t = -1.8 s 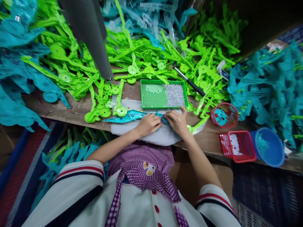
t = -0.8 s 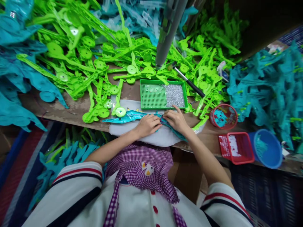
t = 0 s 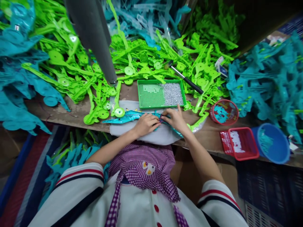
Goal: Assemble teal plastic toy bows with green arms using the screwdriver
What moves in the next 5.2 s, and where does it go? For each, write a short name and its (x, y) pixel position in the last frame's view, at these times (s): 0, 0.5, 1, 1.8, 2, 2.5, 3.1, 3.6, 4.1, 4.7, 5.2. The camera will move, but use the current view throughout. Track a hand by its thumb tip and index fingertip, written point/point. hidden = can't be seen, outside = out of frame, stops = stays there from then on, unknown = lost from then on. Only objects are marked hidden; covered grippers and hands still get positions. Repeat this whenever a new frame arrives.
left hand: (160, 124)/(159, 124) (163, 118)/(157, 120) (162, 119)/(161, 120) (163, 120)/(163, 121) stops
right hand: (160, 115)/(162, 118) (163, 118)/(161, 116) (164, 117)/(162, 115) (173, 129)/(172, 124) (173, 127)/(173, 124) (172, 120)/(171, 121) (171, 119)/(171, 120) (171, 118)/(170, 119) (172, 120)/(171, 121) (175, 121)/(172, 120) (175, 126)/(175, 124)

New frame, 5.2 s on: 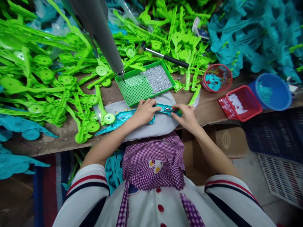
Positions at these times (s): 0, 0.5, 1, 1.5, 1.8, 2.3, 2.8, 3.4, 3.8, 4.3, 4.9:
left hand: (157, 110)/(161, 111) (157, 110)/(160, 110) (156, 110)/(160, 111) (155, 111)/(161, 110) (156, 111)/(161, 110) (155, 111)/(160, 110) (155, 110)/(160, 110) (154, 109)/(157, 103) (154, 108)/(157, 106) (152, 110)/(155, 108) (153, 110)/(154, 110)
right hand: (172, 112)/(171, 109) (173, 114)/(169, 113) (171, 116)/(168, 109) (165, 110)/(163, 108) (173, 108)/(174, 102) (200, 91)/(196, 85) (175, 117)/(172, 112) (161, 117)/(156, 110) (157, 115)/(154, 110) (159, 116)/(154, 111) (160, 115)/(153, 110)

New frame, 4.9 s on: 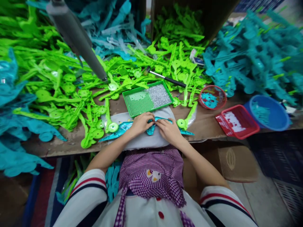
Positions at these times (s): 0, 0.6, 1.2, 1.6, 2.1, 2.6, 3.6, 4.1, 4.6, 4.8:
teal bow cover shell: hidden hidden hidden (234, 55) (252, 46) (213, 58) (159, 117) (152, 114) (150, 118) (151, 119)
left hand: (153, 122)/(155, 122) (155, 122)/(155, 123) (153, 123)/(154, 125) (153, 124)/(155, 125) (154, 123)/(155, 124) (153, 124)/(156, 123) (157, 130)/(158, 129) (160, 130)/(157, 122) (160, 134)/(158, 122) (162, 135)/(158, 122)
right hand: (159, 127)/(153, 122) (185, 95)/(182, 90) (207, 73)/(208, 72) (224, 44)/(221, 52) (273, 58)/(272, 61) (221, 108)/(212, 109) (191, 118)/(193, 114) (185, 111)/(184, 107) unknown

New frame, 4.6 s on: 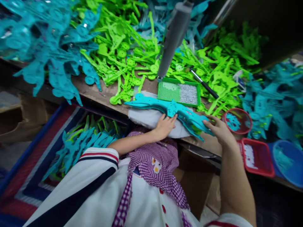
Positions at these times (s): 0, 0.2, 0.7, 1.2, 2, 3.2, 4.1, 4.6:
teal bow cover shell: (172, 108) (173, 109) (171, 110) (171, 110) (171, 111) (171, 112) (167, 113) (169, 110)
left hand: (175, 125)/(177, 115) (175, 127)/(178, 115) (174, 127)/(175, 116) (172, 126)/(175, 116) (168, 124)/(173, 121) (162, 110)/(170, 107) (163, 111)/(168, 110) (162, 112)/(167, 112)

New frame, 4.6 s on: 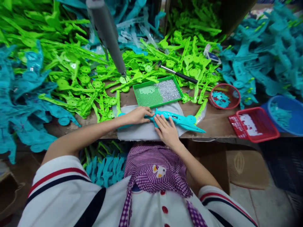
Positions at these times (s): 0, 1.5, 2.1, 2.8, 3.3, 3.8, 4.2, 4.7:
grey electric screwdriver: (108, 37) (137, 57) (166, 73) (152, 84) (143, 54) (148, 59) (157, 44) (169, 92)
right hand: (156, 128)/(153, 117) (131, 60)/(129, 67) (175, 74)/(162, 83) (150, 95)/(152, 99) (148, 58)/(145, 67) (144, 66)/(141, 70) (165, 49)/(155, 61) (181, 108)/(165, 105)

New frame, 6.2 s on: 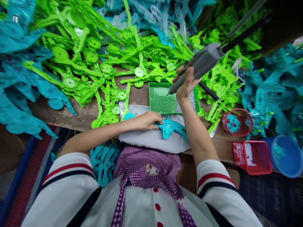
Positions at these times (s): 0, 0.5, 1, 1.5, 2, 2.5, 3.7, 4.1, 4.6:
grey electric screwdriver: (199, 67) (204, 65) (218, 92) (236, 124) (221, 120) (214, 80) (258, 132) (279, 142) (259, 133)
right hand: (190, 66)/(180, 70) (198, 63)/(186, 69) unknown

